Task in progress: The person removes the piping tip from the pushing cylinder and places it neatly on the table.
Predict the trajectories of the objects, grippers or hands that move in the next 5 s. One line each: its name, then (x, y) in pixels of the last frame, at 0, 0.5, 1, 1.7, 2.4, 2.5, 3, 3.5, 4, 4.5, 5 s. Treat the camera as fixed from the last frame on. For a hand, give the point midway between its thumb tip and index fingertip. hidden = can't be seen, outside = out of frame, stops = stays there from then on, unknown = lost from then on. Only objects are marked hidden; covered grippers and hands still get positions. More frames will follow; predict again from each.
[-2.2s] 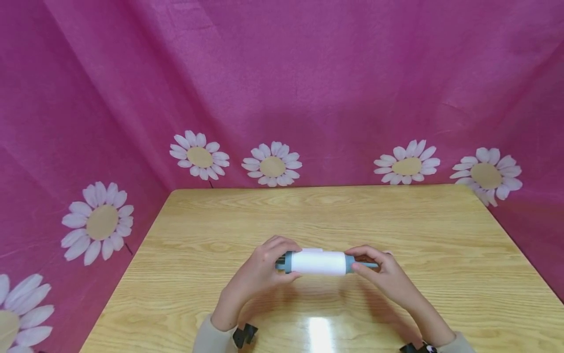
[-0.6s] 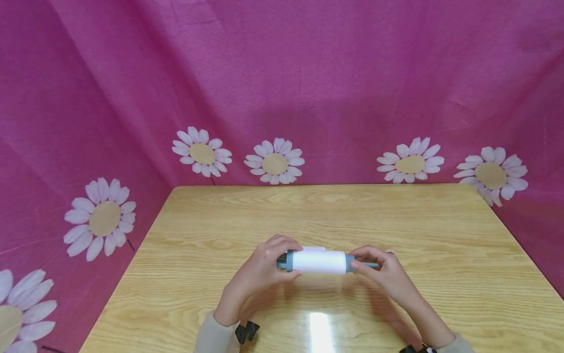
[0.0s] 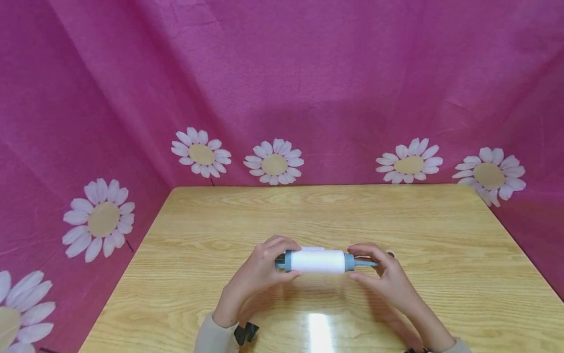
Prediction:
white piping cylinder with blue plunger: (312, 262) (311, 264) (308, 269) (306, 272) (305, 272) (304, 272) (304, 272) (304, 273) (302, 274) (300, 280) (303, 287)
blue piping tip: (364, 263) (367, 268) (361, 273) (359, 277) (362, 275) (361, 275) (357, 275) (358, 277) (356, 277) (362, 272) (362, 274)
blue screw ring: (349, 262) (348, 266) (346, 272) (344, 274) (343, 274) (342, 274) (342, 273) (342, 274) (343, 274) (349, 269) (348, 271)
left hand: (304, 259) (303, 261) (300, 267) (298, 270) (298, 270) (298, 270) (297, 270) (297, 270) (295, 271) (293, 275) (295, 283)
right hand: (351, 255) (349, 260) (345, 267) (344, 270) (346, 264) (344, 267) (341, 269) (343, 268) (343, 268) (351, 263) (350, 264)

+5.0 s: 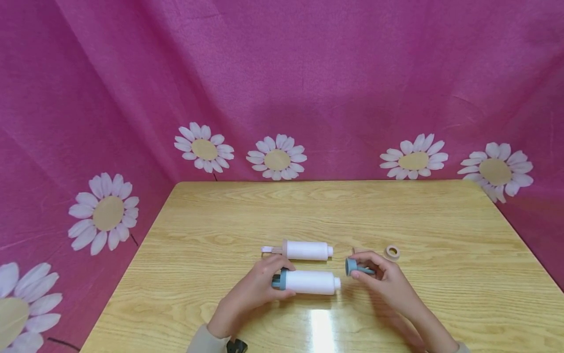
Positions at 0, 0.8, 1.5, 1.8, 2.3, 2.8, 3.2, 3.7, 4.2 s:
white piping cylinder with blue plunger: (305, 281) (303, 284) (302, 285) (302, 287) (309, 294) stops
blue piping tip: (364, 270) (362, 273) (362, 274) (362, 273) (362, 273) (360, 268) (354, 268) (349, 270) (347, 273)
blue screw ring: (351, 267) (348, 270) (348, 272) (348, 272) (348, 270) (346, 267) (340, 266) (336, 268) (333, 270)
left hand: (298, 278) (296, 281) (296, 281) (296, 281) (296, 268) (307, 264) (325, 264) (333, 267) (331, 267)
right hand: (352, 260) (350, 265) (348, 265) (349, 266) (349, 264) (347, 261) (341, 261) (338, 264) (338, 266)

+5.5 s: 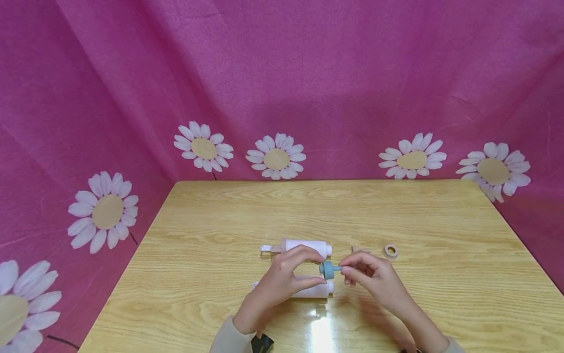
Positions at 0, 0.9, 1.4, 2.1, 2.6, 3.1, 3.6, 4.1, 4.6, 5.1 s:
blue piping tip: (337, 269) (320, 270) (319, 270) (322, 269) (327, 271) (334, 274) (349, 281) (362, 286) (367, 286) (368, 286)
blue screw ring: (329, 270) (328, 271) (327, 270) (334, 269) (349, 271) (369, 271) (385, 276) (397, 280) (399, 284) (400, 285)
left hand: (326, 267) (324, 268) (324, 267) (323, 266) (326, 267) (332, 271) (347, 278) (360, 283) (366, 282) (368, 283)
right hand: (343, 264) (338, 266) (332, 262) (335, 263) (350, 264) (368, 266) (382, 272) (391, 275) (394, 280) (394, 282)

